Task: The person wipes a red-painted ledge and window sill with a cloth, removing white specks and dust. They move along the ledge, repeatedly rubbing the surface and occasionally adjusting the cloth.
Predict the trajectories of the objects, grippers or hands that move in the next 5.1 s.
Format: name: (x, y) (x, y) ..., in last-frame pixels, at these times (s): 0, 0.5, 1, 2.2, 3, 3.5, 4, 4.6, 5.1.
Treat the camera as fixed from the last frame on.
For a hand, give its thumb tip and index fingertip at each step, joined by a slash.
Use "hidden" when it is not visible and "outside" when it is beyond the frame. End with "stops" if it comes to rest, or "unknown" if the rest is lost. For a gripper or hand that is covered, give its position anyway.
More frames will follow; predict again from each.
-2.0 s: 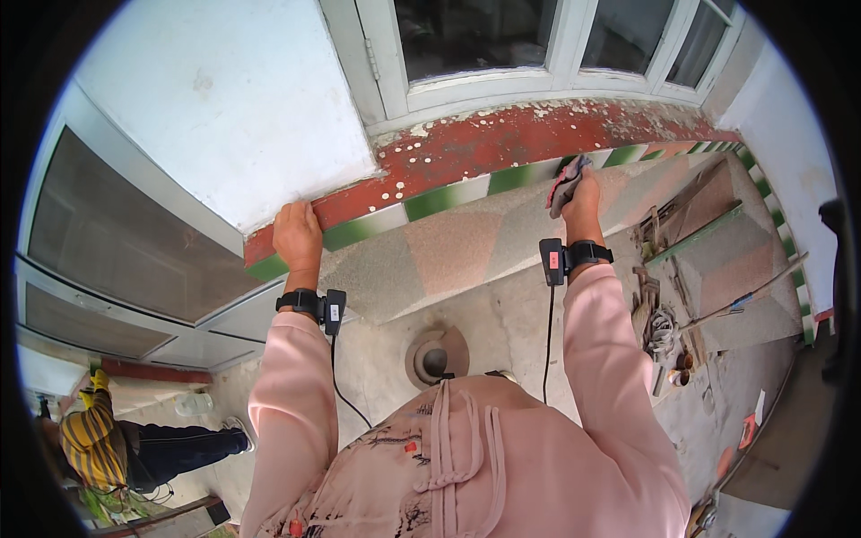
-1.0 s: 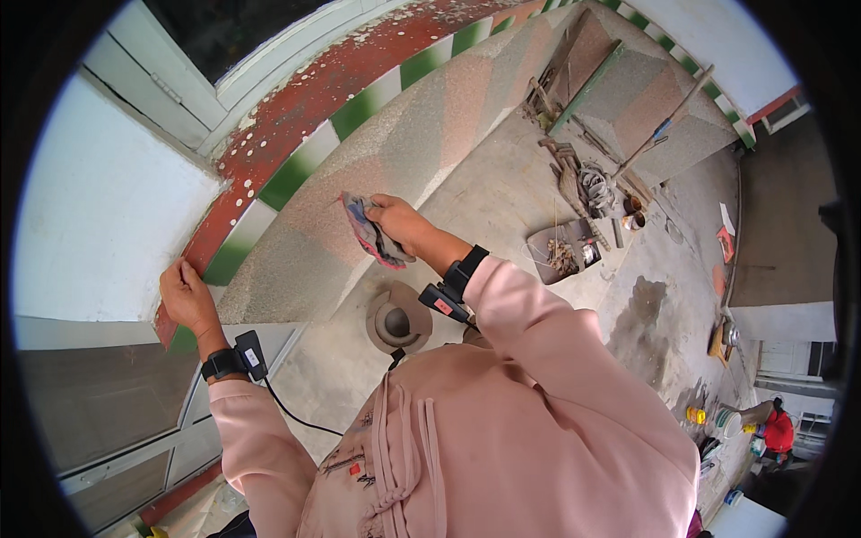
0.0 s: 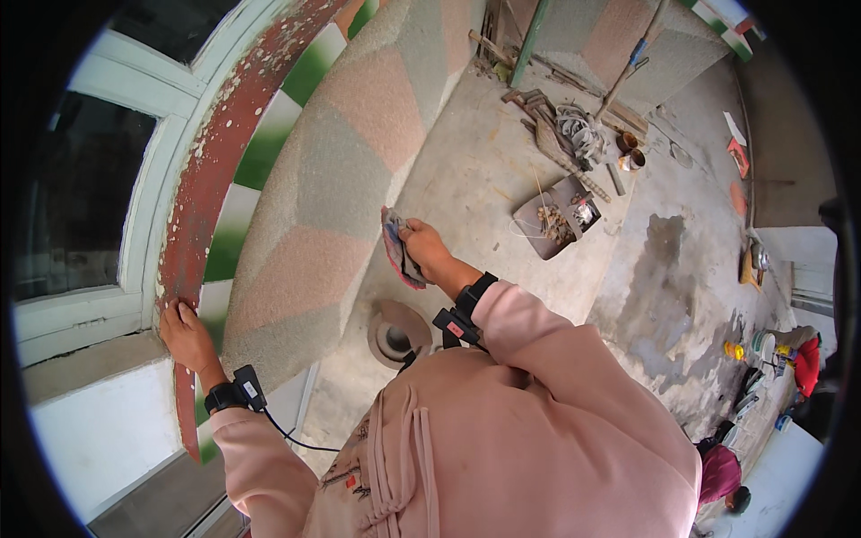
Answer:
pink-edged blue and grey checked cloth: (400, 249) (309, 177) (187, 143) (206, 236) (275, 75) outside (279, 55) (287, 41) (326, 1)
left hand: (180, 304)/(174, 300) (187, 298)/(181, 295) (190, 306)/(186, 305) (196, 320)/(190, 317) (205, 208)/(206, 208) (219, 183)/(219, 183) (226, 171)/(225, 169) (226, 177)/(225, 175) (254, 113)/(252, 111)
right hand: (397, 230)/(391, 234) (320, 155)/(306, 155) (197, 107)/(192, 106) (236, 237)/(207, 247) (313, 67)/(289, 75) outside (297, 66)/(279, 57) (308, 46)/(290, 40) (336, 22)/(324, 12)

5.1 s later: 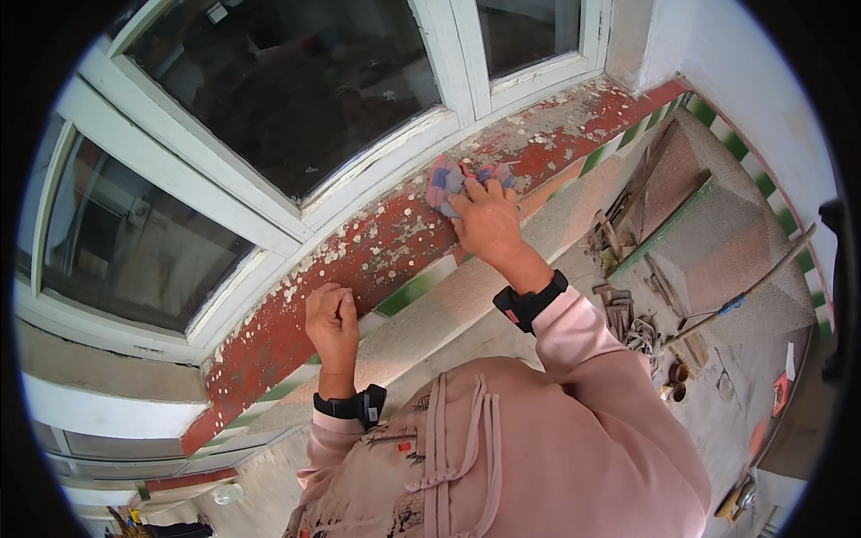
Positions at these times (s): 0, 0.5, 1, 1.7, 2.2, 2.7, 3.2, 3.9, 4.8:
pink-edged blue and grey checked cloth: (464, 186) (512, 151) (434, 201) (460, 186) (522, 135) (551, 128) (583, 121) (562, 142) (613, 105)
left hand: (346, 298)/(345, 294) (390, 279)/(390, 272) (393, 277)/(390, 269) (388, 286)/(388, 274) (491, 208)/(488, 186) (540, 142)/(563, 124) (568, 130)/(580, 119) (543, 146)/(554, 134) (600, 106)/(604, 96)
right hand: (462, 220)/(456, 200) (519, 170)/(515, 154) (438, 236)/(435, 225) (471, 214)/(466, 199) (526, 161)/(522, 143) (649, 257)/(653, 247) (635, 304)/(640, 299) (596, 282)/(601, 279) (636, 213)/(635, 209)

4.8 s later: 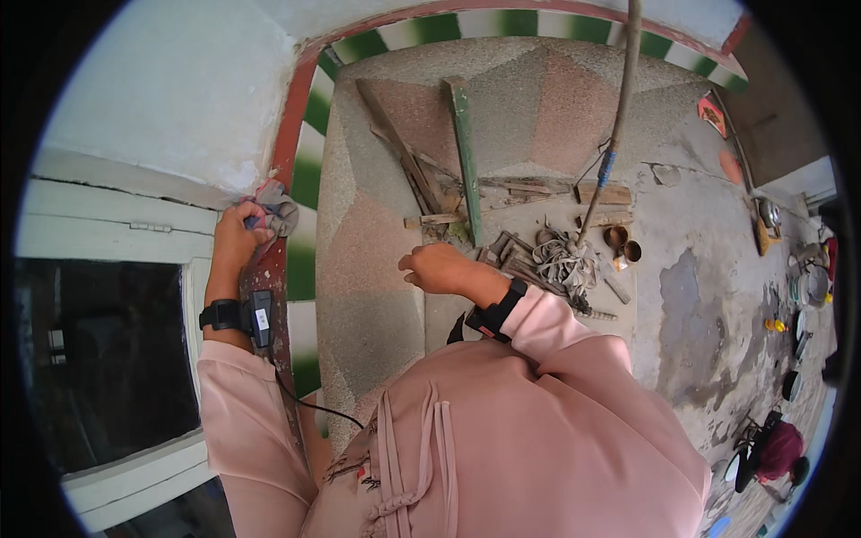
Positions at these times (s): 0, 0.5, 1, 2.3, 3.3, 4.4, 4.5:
pink-edged blue and grey checked cloth: (273, 211) (284, 297) (272, 328) (272, 332) (305, 71) (582, 112) (585, 149)
left hand: (266, 236)/(257, 219) (293, 340)/(282, 318) (293, 424)/(277, 407) (295, 469)/(291, 464) (295, 382)/(286, 374) (288, 373)/(278, 363) (289, 371)/(277, 359)
right hand: (408, 281)/(405, 270) (362, 296)/(355, 287) (286, 373)/(263, 368) (292, 363)/(270, 362) (305, 85)/(305, 82) (573, 107)/(575, 105) (577, 153)/(581, 152)

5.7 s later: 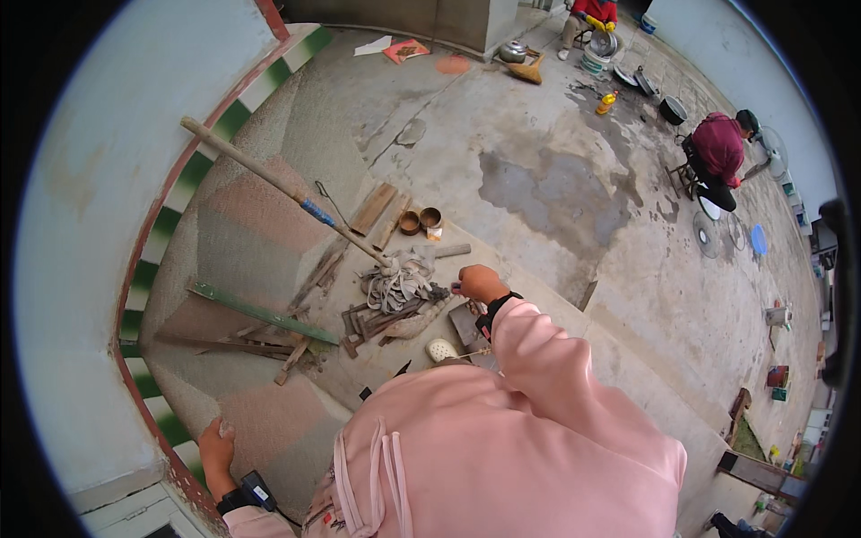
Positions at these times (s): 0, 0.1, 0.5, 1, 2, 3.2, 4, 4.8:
pink-edged blue and grey checked cloth: (453, 288) (422, 266) (302, 290) (231, 296) (280, 211) (178, 182) (210, 107) (289, 47)
left hand: (230, 431)/(218, 418) (253, 394)/(243, 377) (309, 295)/(304, 270) (221, 293)/(221, 285) (158, 247)/(158, 242) (140, 266)/(139, 265) (137, 266)/(137, 267) (133, 278)/(132, 279)
right hand: (456, 288)/(464, 284) (418, 275)/(423, 267) (297, 277)/(296, 261) (400, 237)/(403, 233) (286, 211)/(280, 183) (184, 180)/(183, 172) (216, 105)/(222, 94) (289, 47)/(294, 42)

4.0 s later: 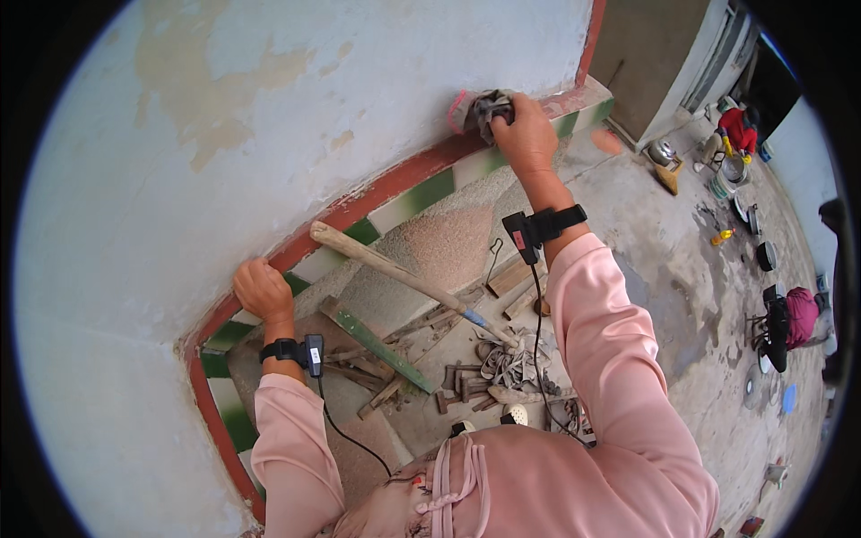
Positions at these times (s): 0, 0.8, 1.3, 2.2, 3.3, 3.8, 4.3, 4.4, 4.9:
pink-edged blue and grey checked cloth: (480, 114) (565, 92) (583, 328) (643, 491) (681, 439) (669, 459) (641, 504) (616, 523) outside
left hand: (266, 262)/(264, 260) (249, 272)/(245, 268) (251, 251)/(246, 249) (502, 398)/(501, 389) (680, 450)/(683, 428) (647, 448)/(666, 430) (598, 525)/(611, 508) outside/(579, 530) outside
right hand: (494, 118)/(504, 108) (568, 94)/(570, 89) (591, 334)/(594, 328) (655, 492)/(650, 494) (685, 453)/(690, 436) (687, 464)/(686, 456) (677, 484)/(676, 474) (653, 504)/(657, 490) outside

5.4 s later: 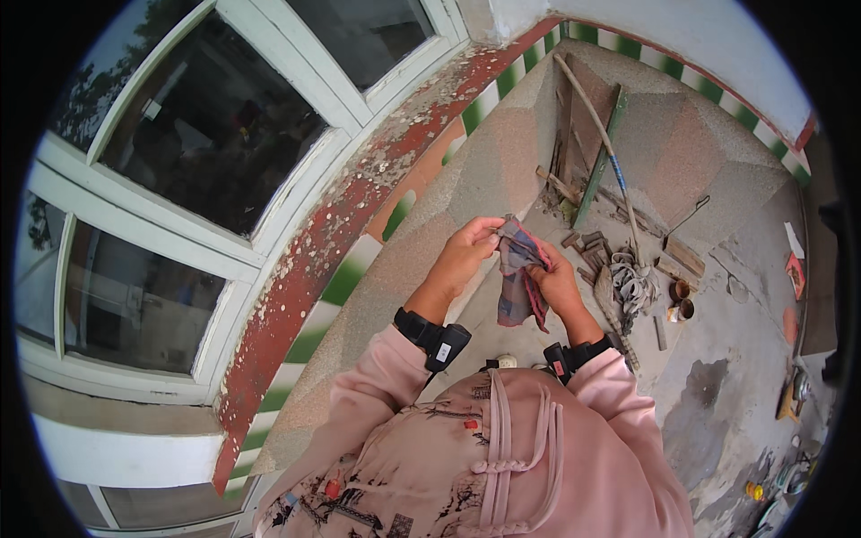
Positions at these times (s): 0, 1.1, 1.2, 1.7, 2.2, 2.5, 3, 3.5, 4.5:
pink-edged blue and grey checked cloth: (521, 273) (326, 242) (331, 245) (336, 242) (364, 213) (350, 225) (305, 285) (307, 279) (309, 275)
left hand: (491, 238)/(499, 223) (285, 314)/(282, 307) (282, 315)/(278, 309) (261, 323)/(259, 315) (257, 322)/(265, 318) (257, 320)/(265, 315) (249, 332)/(255, 322) (274, 321)/(270, 318) (276, 325)/(273, 319)
right hand: (524, 269)/(528, 237) (325, 255)/(315, 221) (321, 274)/(311, 243) (346, 259)/(328, 253) (377, 221)/(355, 214) (360, 236)/(341, 226) (309, 306)/(294, 293) (310, 305)/(295, 295) (316, 294)/(302, 287)

